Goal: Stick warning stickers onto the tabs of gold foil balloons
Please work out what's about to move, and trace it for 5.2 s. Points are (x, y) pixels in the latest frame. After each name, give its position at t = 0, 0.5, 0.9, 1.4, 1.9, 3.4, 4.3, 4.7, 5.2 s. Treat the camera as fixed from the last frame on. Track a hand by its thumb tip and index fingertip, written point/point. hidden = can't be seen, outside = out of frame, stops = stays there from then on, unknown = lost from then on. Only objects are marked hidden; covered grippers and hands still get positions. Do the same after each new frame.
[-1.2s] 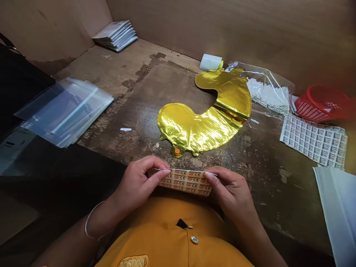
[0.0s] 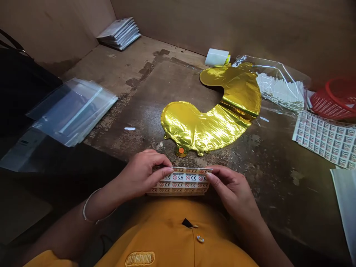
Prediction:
sheet of CE warning stickers: (181, 182) (187, 185) (171, 199) (171, 199) (170, 200) (174, 194) (171, 200) stops
left hand: (173, 169)/(171, 172) (189, 172)/(191, 158) (190, 176)/(191, 180) (190, 176)/(189, 180) (192, 176)/(189, 179) (190, 179)/(189, 181) (192, 179)/(186, 183) (191, 178)/(184, 182) (189, 180)/(184, 183)
right hand: (207, 172)/(203, 174) (201, 174)/(199, 178) (204, 173)/(201, 161) (203, 177)/(195, 172) (201, 174)/(196, 171) (196, 175)/(196, 178) (200, 175)/(195, 175) (202, 173)/(198, 167) (203, 181)/(195, 179)

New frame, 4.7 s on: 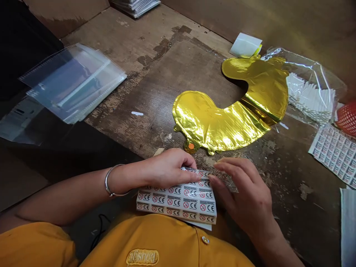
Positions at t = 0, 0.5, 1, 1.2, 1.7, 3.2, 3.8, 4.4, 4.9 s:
sheet of CE warning stickers: (177, 198) (176, 198) (172, 174) (172, 173) (172, 173) (172, 175) (180, 174) (174, 175) (176, 172)
gold foil balloon: (222, 125) (222, 125) (222, 125) (222, 125) (222, 125) (222, 125) (219, 121) (217, 119) (273, 80)
small warning sticker: (205, 175) (206, 177) (206, 138) (201, 138) (197, 139) hidden hidden hidden hidden
left hand: (202, 178)/(192, 181) (199, 181)/(192, 182) (183, 164)/(185, 168) (183, 164)/(186, 166) (185, 164)/(187, 165) (178, 165)/(178, 167) (187, 161)/(186, 164) (194, 158)/(190, 161) (194, 156)/(195, 159)
right hand: (215, 175)/(212, 169) (213, 184)/(207, 181) (213, 136)/(214, 138) (204, 136)/(204, 140) (200, 138)/(200, 140) (199, 149)/(189, 144) (212, 121)/(213, 137) (235, 128)/(227, 126) (329, 44)/(302, 63)

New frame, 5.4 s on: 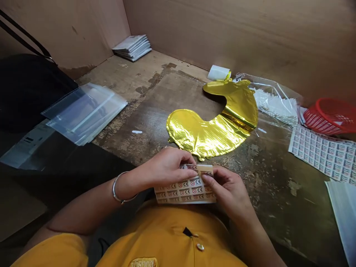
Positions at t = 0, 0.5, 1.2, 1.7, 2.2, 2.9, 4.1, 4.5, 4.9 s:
sheet of CE warning stickers: (185, 187) (176, 192) (174, 196) (175, 186) (175, 185) (176, 186) (180, 182) (178, 184) (178, 185)
gold foil balloon: (210, 135) (210, 135) (210, 135) (210, 135) (210, 135) (210, 135) (208, 131) (203, 132) (206, 133)
small warning sticker: hidden hidden (193, 175) (192, 148) (188, 148) (185, 149) hidden hidden hidden
left hand: (193, 173)/(193, 172) (187, 178)/(187, 180) (191, 178)/(187, 181) (178, 168)/(179, 172) (178, 168)/(180, 170) (176, 166)/(182, 168) (178, 166)/(178, 168) (186, 165)/(184, 166) (185, 167)/(187, 168)
right hand: (202, 175)/(199, 177) (204, 175)/(202, 167) (199, 182)/(192, 181) (198, 144)/(198, 147) (192, 146)/(191, 148) (188, 147)/(192, 148) (194, 140)/(195, 149) (199, 145)/(204, 131) (210, 132)/(209, 134)

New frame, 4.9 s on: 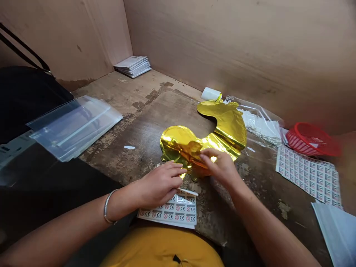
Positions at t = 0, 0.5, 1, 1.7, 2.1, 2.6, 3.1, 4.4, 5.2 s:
sheet of CE warning stickers: (170, 209) (170, 207) (181, 210) (175, 219) (172, 219) (175, 212) (172, 209) (172, 208) (169, 210)
gold foil balloon: (199, 151) (214, 136) (231, 120) stops
small warning sticker: hidden hidden hidden hidden (186, 198) (193, 197) (185, 166) (181, 165) hidden
left hand: (178, 188)/(180, 188) (177, 188)/(181, 190) (185, 200)/(184, 197) (184, 202)/(182, 201) (185, 202)/(183, 202) (177, 199)/(178, 200) (170, 191)/(171, 193) (171, 189)/(171, 192) (165, 189)/(165, 192)

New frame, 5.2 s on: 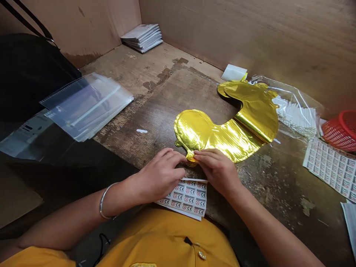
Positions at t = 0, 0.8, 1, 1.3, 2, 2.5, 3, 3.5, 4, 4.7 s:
sheet of CE warning stickers: (184, 196) (187, 194) (187, 196) (186, 193) (203, 193) (194, 201) (192, 201) (191, 201) (192, 201) (189, 196)
gold foil balloon: (219, 137) (219, 136) (213, 135) (262, 98) (256, 105) stops
left hand: (180, 175)/(179, 178) (191, 172)/(189, 173) (189, 173)/(189, 175) (188, 172)/(188, 176) (200, 185)/(197, 178) (199, 184)/(196, 185) (199, 181)/(193, 186) (198, 181)/(193, 186) (198, 181)/(192, 186) (197, 184)/(194, 182)
right hand: (198, 160)/(192, 158) (204, 157)/(204, 144) (221, 139)/(218, 141) (290, 91)/(286, 98) (219, 181)/(218, 185) (206, 182)/(204, 177) (204, 185)/(201, 184) (205, 185)/(201, 180) (205, 182)/(203, 176) (204, 187)/(202, 188)

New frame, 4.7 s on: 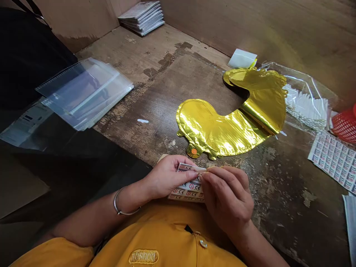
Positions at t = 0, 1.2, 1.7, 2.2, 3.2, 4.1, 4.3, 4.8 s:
sheet of CE warning stickers: (191, 185) (199, 188) (199, 188) (199, 189) (202, 189) (201, 187) (201, 187) (209, 185)
gold foil balloon: (224, 131) (224, 131) (224, 131) (224, 131) (226, 125) (267, 97) (275, 91) (274, 93)
small warning sticker: (200, 174) (199, 144) (197, 144) hidden hidden hidden hidden hidden
left hand: (199, 174)/(197, 172) (190, 170)/(190, 172) (189, 170)/(190, 172) (187, 171)/(189, 172) (197, 166)/(196, 165) (194, 162)/(194, 164) (195, 162)/(195, 163) (209, 172)/(202, 170)
right hand: (207, 178)/(205, 178) (203, 143)/(202, 146) (202, 139)/(210, 136) (203, 155)/(195, 149) (212, 126)/(217, 141) unknown

